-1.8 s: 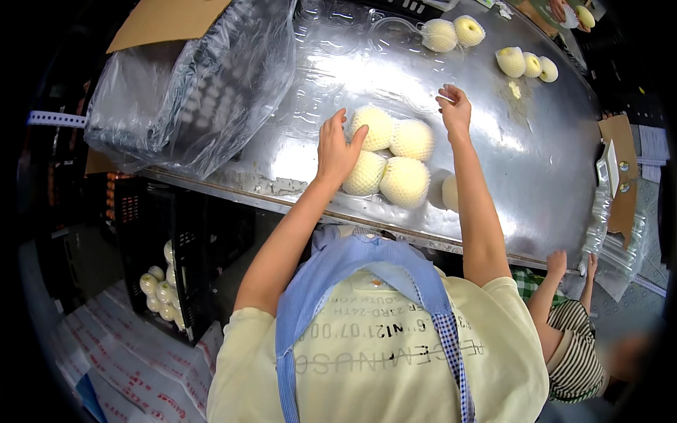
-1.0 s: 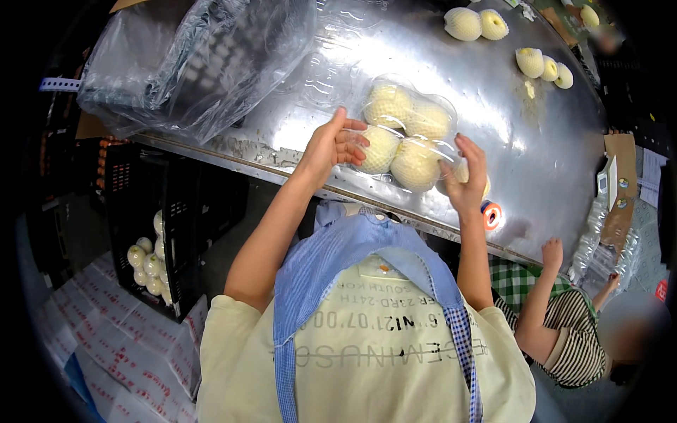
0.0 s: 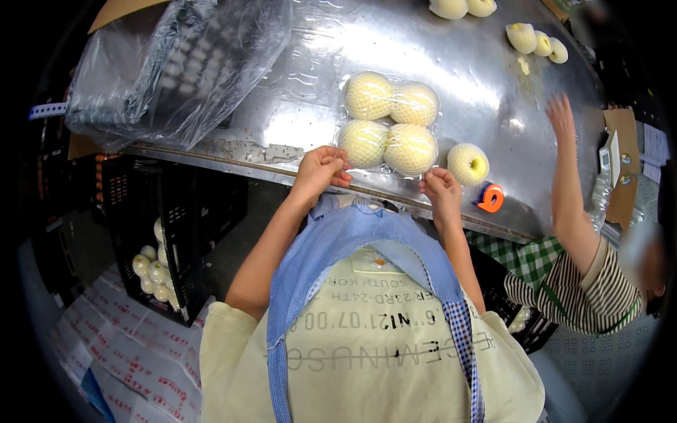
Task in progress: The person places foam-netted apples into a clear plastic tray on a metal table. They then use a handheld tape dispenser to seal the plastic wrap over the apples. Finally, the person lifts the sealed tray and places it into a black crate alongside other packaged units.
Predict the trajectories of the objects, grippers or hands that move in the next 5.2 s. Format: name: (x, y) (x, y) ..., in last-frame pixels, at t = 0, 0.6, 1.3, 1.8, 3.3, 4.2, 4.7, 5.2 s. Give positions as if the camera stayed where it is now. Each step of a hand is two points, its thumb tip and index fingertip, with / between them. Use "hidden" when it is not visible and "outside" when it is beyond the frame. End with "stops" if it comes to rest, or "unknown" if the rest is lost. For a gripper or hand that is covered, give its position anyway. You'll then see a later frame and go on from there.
right hand: (429, 174)/(429, 171) (436, 171)/(431, 174) (431, 172)/(430, 173) (430, 171)/(430, 179) (430, 164)/(429, 166) (391, 163)/(388, 162) stops

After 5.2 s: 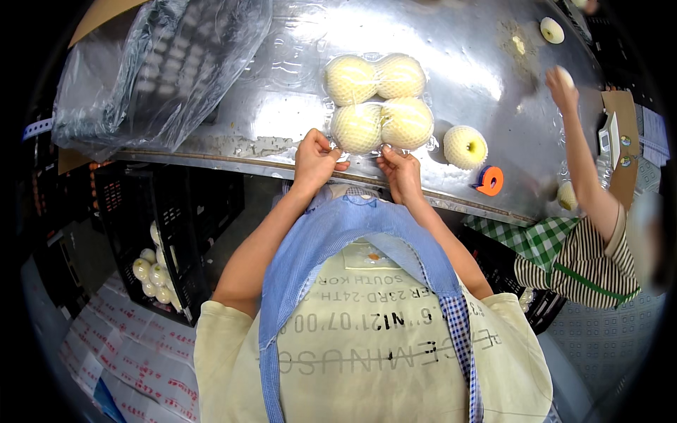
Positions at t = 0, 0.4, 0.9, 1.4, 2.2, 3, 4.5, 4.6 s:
clear plastic clamshell tray of four netted apples: (379, 102) (379, 98) (381, 99) (379, 87) (378, 86) (375, 83) stops
left hand: (338, 151)/(327, 147) (335, 146)/(325, 141) (336, 145)/(327, 141) (335, 131)/(324, 128) (368, 128)/(366, 135) (362, 126)/(362, 131) (361, 132)/(363, 137) (356, 129)/(357, 135)
right hand: (385, 147)/(382, 149) (384, 144)/(381, 147) (385, 144)/(387, 142) (376, 132)/(379, 130) (376, 133)/(376, 131) (407, 138)/(403, 138) (417, 104)/(413, 107) (417, 104)/(413, 107)

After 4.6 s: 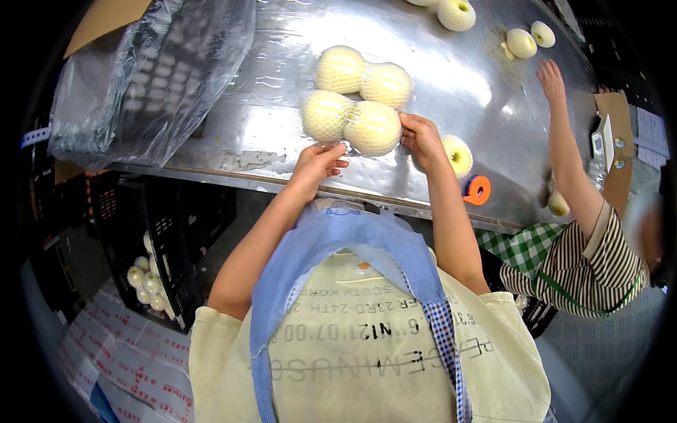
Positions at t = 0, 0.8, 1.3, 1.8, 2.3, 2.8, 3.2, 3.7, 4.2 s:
clear plastic clamshell tray of four netted apples: (357, 99) (370, 126) stops
left hand: (338, 142)/(341, 148) (312, 145)/(314, 148) (323, 128)/(321, 133) (319, 134)/(317, 138) (321, 171)/(323, 177) stops
right hand: (402, 115)/(398, 118) (415, 127)/(409, 131) (413, 126)/(409, 133) (421, 144)/(410, 149) (411, 168)/(406, 172) (410, 171)/(411, 166) (414, 170)/(418, 169) (410, 171)/(410, 169) (407, 173)/(413, 168)

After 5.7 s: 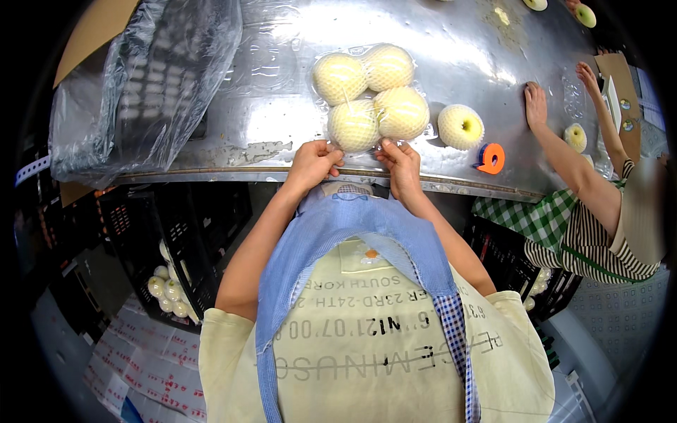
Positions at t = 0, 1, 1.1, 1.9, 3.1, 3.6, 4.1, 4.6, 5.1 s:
clear plastic clamshell tray of four netted apples: (371, 95) (356, 89) (356, 89) (350, 90) (382, 87) (377, 90) stops
yellow apple in white foam net: (461, 126) (461, 126) (461, 126) (462, 125) (473, 94) stops
orange and blue tape dispenser: (491, 159) (491, 159) (491, 159) (491, 159) (479, 155) (452, 164) (451, 166) (449, 160) (434, 146)
left hand: (340, 153)/(339, 158) (350, 155)/(353, 153) (359, 156)/(361, 155) (351, 107)/(322, 68) (418, 134)/(422, 91) (444, 157)/(438, 157) (442, 144)/(441, 159) (435, 147)/(435, 151) (402, 123)/(395, 124)
right hand: (385, 140)/(384, 145) (409, 125)/(406, 121) (408, 123)/(405, 120) (448, 143)/(457, 108) (479, 169)/(485, 158) (457, 179)/(458, 163) (448, 183)/(455, 165) (447, 174)/(456, 155) (436, 160)/(444, 141)

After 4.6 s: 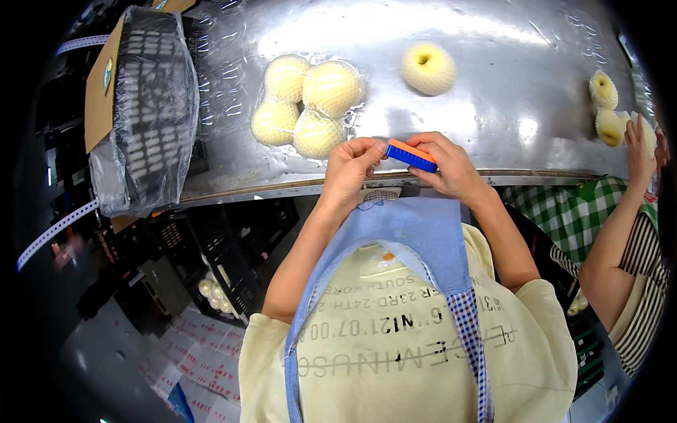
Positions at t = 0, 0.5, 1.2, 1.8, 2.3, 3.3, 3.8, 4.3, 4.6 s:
clear plastic clamshell tray of four netted apples: (304, 107) (304, 107) (305, 103) (306, 105) (307, 104) (296, 121) (255, 153) stops
orange and blue tape dispenser: (411, 155) (387, 143) (366, 133) (366, 132) (396, 135) (338, 118) (258, 150) (223, 153) (253, 144)
left hand: (384, 145)/(388, 149) (342, 128)/(339, 131) (322, 121)/(316, 123) (321, 121)/(297, 99) (320, 120)/(297, 96) (287, 114)/(298, 109) (260, 160)/(259, 157) (258, 155)/(254, 155) (261, 165)/(260, 159)
right hand: (413, 171)/(415, 148) (394, 158)/(397, 135) (373, 147)/(378, 129) (372, 146)/(378, 132) (403, 148)/(406, 135) (356, 132)/(363, 106) (280, 157)/(277, 126) (252, 144)/(233, 129) (284, 138)/(269, 119)

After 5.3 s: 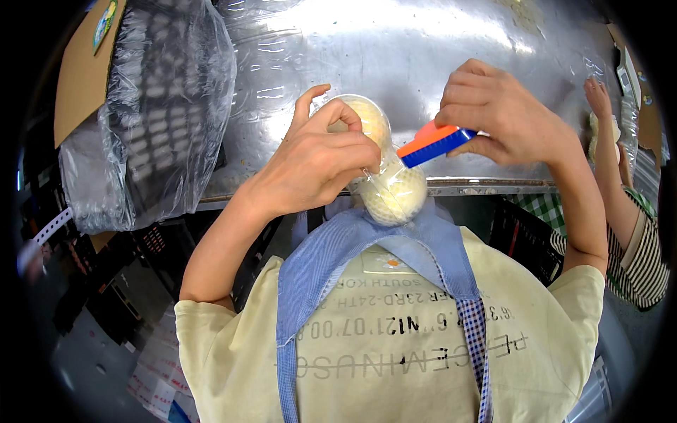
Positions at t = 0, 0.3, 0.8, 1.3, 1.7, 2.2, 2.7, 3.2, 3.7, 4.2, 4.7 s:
clear plastic clamshell tray of four netted apples: (376, 159) (373, 159) (374, 159) (375, 160) (376, 158) (373, 162) (376, 160) (371, 162) (371, 162) (372, 162) (390, 149)
orange and blue tape dispenser: (435, 142) (440, 133) (443, 137) (434, 137) (448, 143) (459, 148) (458, 142) stops
left hand: (366, 173)/(364, 171) (361, 174)/(371, 168) (357, 179)/(387, 185) (358, 178)/(386, 183) (359, 170)/(379, 176) (352, 182)/(373, 187) (355, 180)/(372, 184) (355, 180)/(373, 185) (355, 181)/(374, 186) (355, 175)/(382, 168) (387, 148)/(409, 126)
right hand: (455, 152)/(454, 124) (457, 146)/(451, 115) (462, 155)/(451, 126) (466, 139)/(461, 125) (447, 153)/(456, 154) (460, 150)/(464, 135) (413, 160)/(409, 151) (392, 165)/(397, 160) (392, 164)/(395, 162) (392, 157)/(396, 129) (404, 180)/(421, 154)

